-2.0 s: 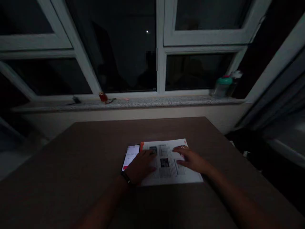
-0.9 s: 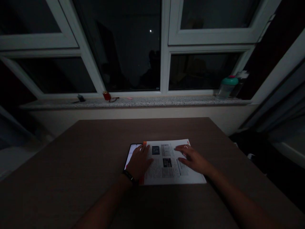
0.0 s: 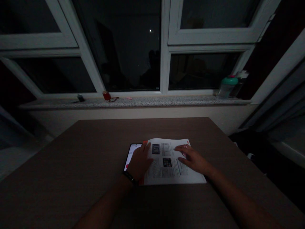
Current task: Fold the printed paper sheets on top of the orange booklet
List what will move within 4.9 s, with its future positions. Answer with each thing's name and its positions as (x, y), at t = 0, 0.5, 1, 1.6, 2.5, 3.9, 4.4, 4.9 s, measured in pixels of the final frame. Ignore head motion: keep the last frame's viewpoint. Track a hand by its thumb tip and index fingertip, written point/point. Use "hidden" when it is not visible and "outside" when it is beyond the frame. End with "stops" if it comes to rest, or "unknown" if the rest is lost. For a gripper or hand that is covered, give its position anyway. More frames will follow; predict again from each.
left hand: (150, 159)/(151, 145) (151, 159)/(152, 149) (153, 163)/(159, 147) (153, 159)/(155, 142) (157, 166)/(163, 155) (157, 159)/(162, 151) (157, 160)/(161, 153) (158, 162)/(161, 153)
right hand: (180, 158)/(175, 150) (180, 158)/(175, 150) (180, 159)/(175, 151) (181, 159)/(175, 151) (179, 160)/(173, 153) (175, 168)/(169, 162) (175, 166)/(170, 164) (176, 165)/(172, 165)

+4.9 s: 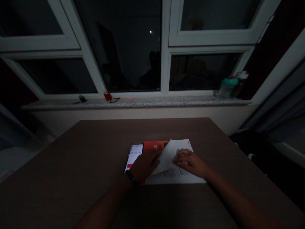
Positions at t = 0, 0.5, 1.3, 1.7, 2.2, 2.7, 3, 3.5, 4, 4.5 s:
left hand: (158, 161)/(161, 153) (159, 162)/(162, 154) (161, 165)/(163, 153) (162, 168)/(165, 154) (160, 164)/(164, 153) (157, 161)/(162, 153) (157, 162)/(162, 154) (157, 163)/(162, 155) (154, 162)/(161, 154) (154, 162)/(161, 154)
right hand: (177, 165)/(173, 164) (178, 164)/(176, 165) (174, 162)/(168, 152) (167, 163)/(162, 151) (166, 165)/(162, 150) (167, 169)/(163, 150) (168, 170)/(163, 150) (169, 171)/(163, 151) (170, 172)/(164, 151) (171, 173)/(164, 150)

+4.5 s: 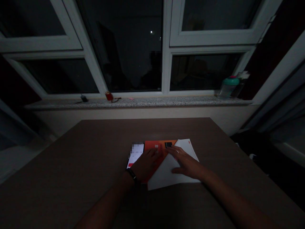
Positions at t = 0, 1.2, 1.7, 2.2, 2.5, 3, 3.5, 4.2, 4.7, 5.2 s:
printed white paper sheet: (176, 166) (179, 171) (181, 172) (185, 174) (186, 175) (190, 180) (188, 182) (196, 186) (198, 187) (201, 189)
left hand: (156, 161)/(164, 153) (155, 162)/(162, 154) (155, 162)/(161, 154) (154, 162)/(161, 154) (168, 164)/(170, 153) (180, 169)/(180, 154) (178, 166)/(179, 158) (179, 166)/(180, 155) (185, 168)/(184, 154) (185, 168)/(184, 154)
right hand: (174, 172)/(167, 150) (182, 172)/(175, 145) (185, 171)/(181, 141) (194, 175)/(188, 145) (194, 174)/(188, 144) (185, 149)/(183, 137) (178, 155)/(175, 143) (186, 162)/(182, 146) (186, 160)/(183, 146) (181, 156)/(177, 144)

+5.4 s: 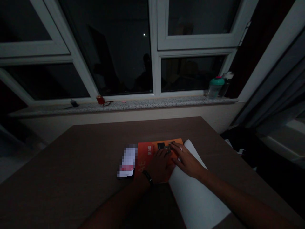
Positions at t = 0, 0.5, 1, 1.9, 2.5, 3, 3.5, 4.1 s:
printed white paper sheet: (194, 188) (203, 189) (207, 191) (211, 193) (222, 196) (228, 196) (232, 195) (242, 198)
left hand: (175, 165)/(175, 153) (175, 166)/(174, 154) (182, 168)/(181, 155) (184, 168)/(182, 155) (183, 169)/(182, 155) (193, 171)/(189, 158) (192, 168)/(189, 158) (191, 169)/(190, 157)
right hand: (174, 158)/(171, 145) (181, 163)/(178, 148) (186, 165)/(181, 149) (183, 155)/(181, 143) (190, 162)/(187, 147) (190, 160)/(187, 146) (188, 155)/(185, 144) (195, 164)/(190, 150)

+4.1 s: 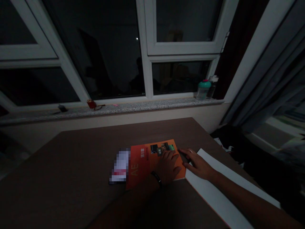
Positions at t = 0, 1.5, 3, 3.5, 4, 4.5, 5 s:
printed white paper sheet: (226, 192) (232, 189) (190, 174) (174, 151) (163, 149) stops
left hand: (181, 168)/(181, 157) (181, 169)/(181, 156) (154, 163)/(155, 164) (148, 167)/(153, 162) (146, 168)/(150, 166) stops
right hand: (185, 163)/(180, 150) (197, 167)/(199, 171) (162, 157)/(162, 154) (158, 162)/(153, 157) (161, 161)/(150, 158) (156, 167)/(150, 160) (153, 174)/(149, 176)

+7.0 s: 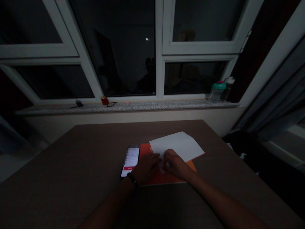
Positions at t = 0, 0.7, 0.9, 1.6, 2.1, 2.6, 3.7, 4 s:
printed white paper sheet: (176, 149) (169, 158) (166, 159) (162, 162) (160, 169) (161, 184) (162, 187) (162, 187)
right hand: (165, 167)/(165, 165) (169, 162)/(168, 160) (170, 161)/(169, 160) (173, 157)/(172, 157) (171, 159)/(170, 158) (173, 158)/(171, 157) (175, 156)/(172, 151) (174, 158)/(171, 151)

